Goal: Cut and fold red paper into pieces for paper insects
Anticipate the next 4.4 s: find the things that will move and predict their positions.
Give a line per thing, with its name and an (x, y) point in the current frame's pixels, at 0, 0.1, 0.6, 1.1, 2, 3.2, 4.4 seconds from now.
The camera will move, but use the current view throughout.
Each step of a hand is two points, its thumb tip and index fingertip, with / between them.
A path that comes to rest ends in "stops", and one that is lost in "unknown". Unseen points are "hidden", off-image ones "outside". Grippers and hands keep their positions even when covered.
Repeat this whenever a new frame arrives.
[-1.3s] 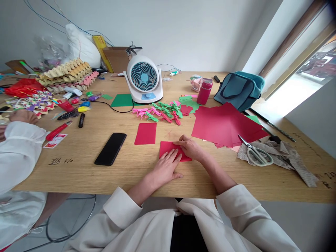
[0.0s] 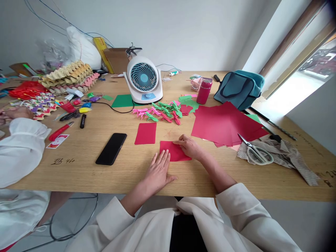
left hand: (177, 178)/(170, 154) (181, 178)/(174, 154) (185, 181)/(183, 157) (193, 184)/(191, 159) (170, 178)/(166, 158) (168, 160)/(169, 154) (174, 149)/(171, 136)
right hand: (181, 145)/(173, 143) (181, 145)/(173, 143) (182, 145)/(173, 143) (183, 145)/(173, 143) (182, 145)/(172, 144) (176, 161)/(174, 156) (186, 147)/(183, 144)

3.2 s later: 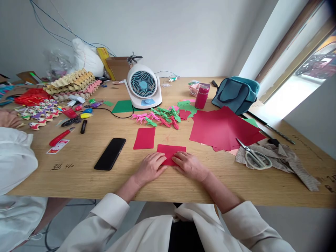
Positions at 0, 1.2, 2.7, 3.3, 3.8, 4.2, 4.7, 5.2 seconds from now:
folded red paper: (171, 155) (173, 151) (180, 151) (181, 151) (180, 152) stops
left hand: (166, 165)/(167, 159) (172, 153)/(170, 140) (177, 146)/(172, 152) (176, 147)/(170, 153) (176, 147)/(173, 152) (175, 145)/(168, 152) stops
right hand: (174, 166)/(172, 161) (184, 151)/(182, 149) (186, 145)/(184, 146) (187, 144)/(184, 145) (186, 145)/(183, 148) stops

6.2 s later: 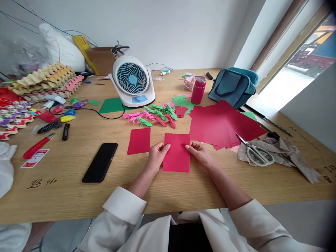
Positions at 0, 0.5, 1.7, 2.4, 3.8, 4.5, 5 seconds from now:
left hand: (171, 145)/(165, 152) (169, 144)/(162, 152) (170, 149)/(175, 145) (178, 151)/(179, 144) (180, 152)/(180, 143) stops
right hand: (187, 146)/(186, 150) (182, 150)/(179, 150) (175, 167)/(176, 166) (192, 150)/(184, 146) (193, 156)/(183, 151) (197, 170)/(187, 165) (201, 180)/(190, 174)

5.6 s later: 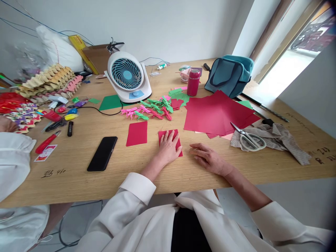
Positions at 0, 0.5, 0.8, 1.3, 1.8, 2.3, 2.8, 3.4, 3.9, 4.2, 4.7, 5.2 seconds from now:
folded red paper: (171, 143) (170, 143) (171, 143) (170, 144) (170, 143) (170, 142) (171, 140) (170, 140) (169, 137) (174, 135) stops
left hand: (181, 147)/(178, 134) (184, 151)/(181, 134) (185, 152)/(180, 134) (177, 145)/(181, 134) (181, 139)/(179, 129) (179, 135)/(178, 126) (168, 131)/(166, 125) (177, 145)/(167, 130) (174, 139)/(160, 124) (171, 134)/(172, 131) stops
right hand: (196, 158)/(189, 154) (196, 157)/(189, 155) (195, 158)/(188, 154) (186, 159)/(180, 153) (185, 159)/(179, 157) (184, 161)/(181, 162) (187, 160)/(181, 158) (174, 128)/(176, 124) (169, 128)/(172, 129) (179, 126)/(177, 126) (177, 132)/(175, 132) (177, 132)/(175, 133)

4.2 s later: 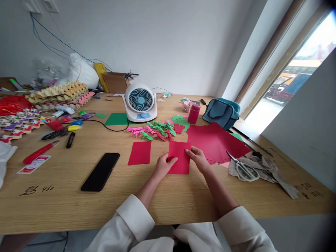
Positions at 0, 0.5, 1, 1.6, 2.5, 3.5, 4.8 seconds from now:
folded red paper: (179, 157) (179, 158) (178, 159) (179, 160) (179, 160) (181, 166) (175, 150)
left hand: (177, 157)/(176, 154) (177, 157)/(177, 155) (177, 158)/(177, 155) (178, 159)/(178, 156) (176, 156)/(177, 155) (179, 161)/(178, 161) (169, 152)/(162, 148)
right hand: (186, 150)/(182, 149) (184, 155)/(180, 155) (184, 156)/(180, 156) (185, 155)/(181, 156) (185, 155)/(182, 155) (187, 153)/(187, 155) (182, 157)/(180, 162)

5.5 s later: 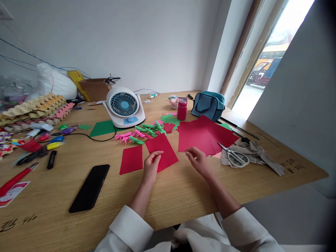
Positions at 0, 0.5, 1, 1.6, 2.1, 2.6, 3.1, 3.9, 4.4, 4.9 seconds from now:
folded red paper: (162, 152) (158, 150) (155, 151) (152, 148) (151, 148) (153, 148) (154, 147) (154, 148) (155, 147) (153, 151)
white-handled scissors: (232, 155) (230, 153) (220, 155) (175, 167) stops
left hand: (161, 155)/(162, 152) (157, 153)/(156, 151) (154, 153)/(153, 150) (152, 151)/(150, 148) (151, 151)/(149, 149) (153, 151)/(151, 149) (156, 152)/(153, 149) (156, 152)/(154, 150) (155, 152)/(151, 146) (150, 150)/(151, 148)
right hand: (188, 152)/(187, 154) (231, 156)/(235, 154) (220, 159)/(219, 156) (182, 168)/(173, 177) (181, 169)/(174, 180) (179, 168)/(173, 179) stops

